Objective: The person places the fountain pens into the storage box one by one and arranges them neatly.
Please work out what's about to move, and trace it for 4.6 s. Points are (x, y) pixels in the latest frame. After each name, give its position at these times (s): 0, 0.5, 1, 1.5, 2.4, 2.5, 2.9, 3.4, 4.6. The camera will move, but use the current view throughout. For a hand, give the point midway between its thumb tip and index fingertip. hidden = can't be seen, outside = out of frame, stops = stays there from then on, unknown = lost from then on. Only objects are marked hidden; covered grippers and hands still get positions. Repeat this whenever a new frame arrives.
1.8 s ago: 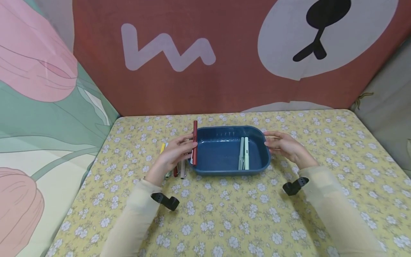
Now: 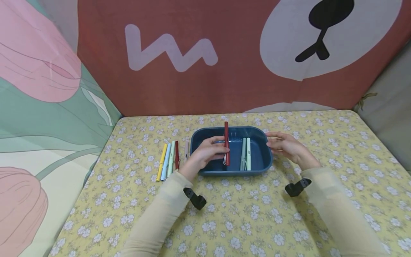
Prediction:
red fountain pen: (226, 143) (233, 146) (236, 150) (238, 151) (239, 153) stops
left hand: (229, 144) (235, 147) (239, 151) (241, 153) (243, 155) stops

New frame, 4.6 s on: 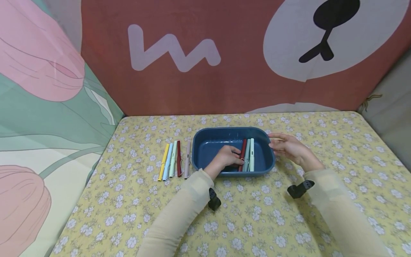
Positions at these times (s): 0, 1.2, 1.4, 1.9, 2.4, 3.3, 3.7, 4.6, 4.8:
left hand: (245, 158) (243, 137) (239, 134) (222, 128) (198, 128) (168, 141) (163, 149) (164, 157) (165, 158)

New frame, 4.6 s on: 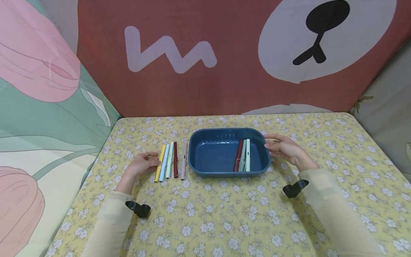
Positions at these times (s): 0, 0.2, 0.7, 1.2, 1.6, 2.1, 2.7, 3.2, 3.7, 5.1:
yellow fountain pen: (160, 163) (160, 163) (160, 163) (157, 163) (158, 160) (162, 155) (169, 149) (180, 144) (193, 141) (227, 148)
left hand: (161, 158) (162, 159) (163, 161) (161, 159) (161, 156) (164, 151) (169, 146) (179, 141) (192, 138) (229, 147)

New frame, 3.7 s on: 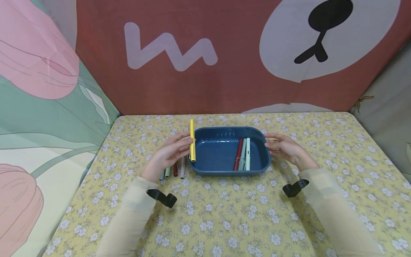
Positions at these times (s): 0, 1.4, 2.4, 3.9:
yellow fountain pen: (193, 140) (227, 147) (231, 152) (233, 155)
left hand: (192, 137) (229, 146) (234, 155) (235, 158)

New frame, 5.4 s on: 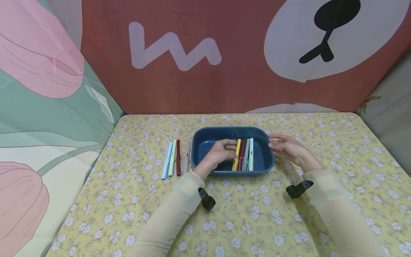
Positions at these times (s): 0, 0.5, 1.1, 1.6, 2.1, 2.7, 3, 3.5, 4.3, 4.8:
left hand: (239, 149) (238, 142) (210, 140) (186, 141) (171, 145) (168, 153) (169, 155) (170, 157) (169, 157) (165, 154)

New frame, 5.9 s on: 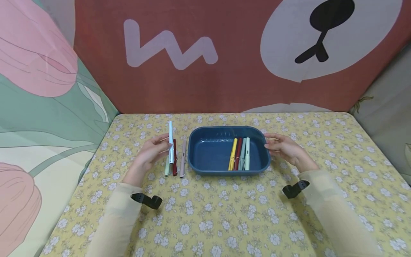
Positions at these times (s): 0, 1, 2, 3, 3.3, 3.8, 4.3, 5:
light blue fountain pen: (171, 142) (196, 137) (221, 144) (226, 152) (226, 153) (227, 153) stops
left hand: (171, 140) (197, 136) (222, 143) (228, 152) (228, 153) (230, 155) stops

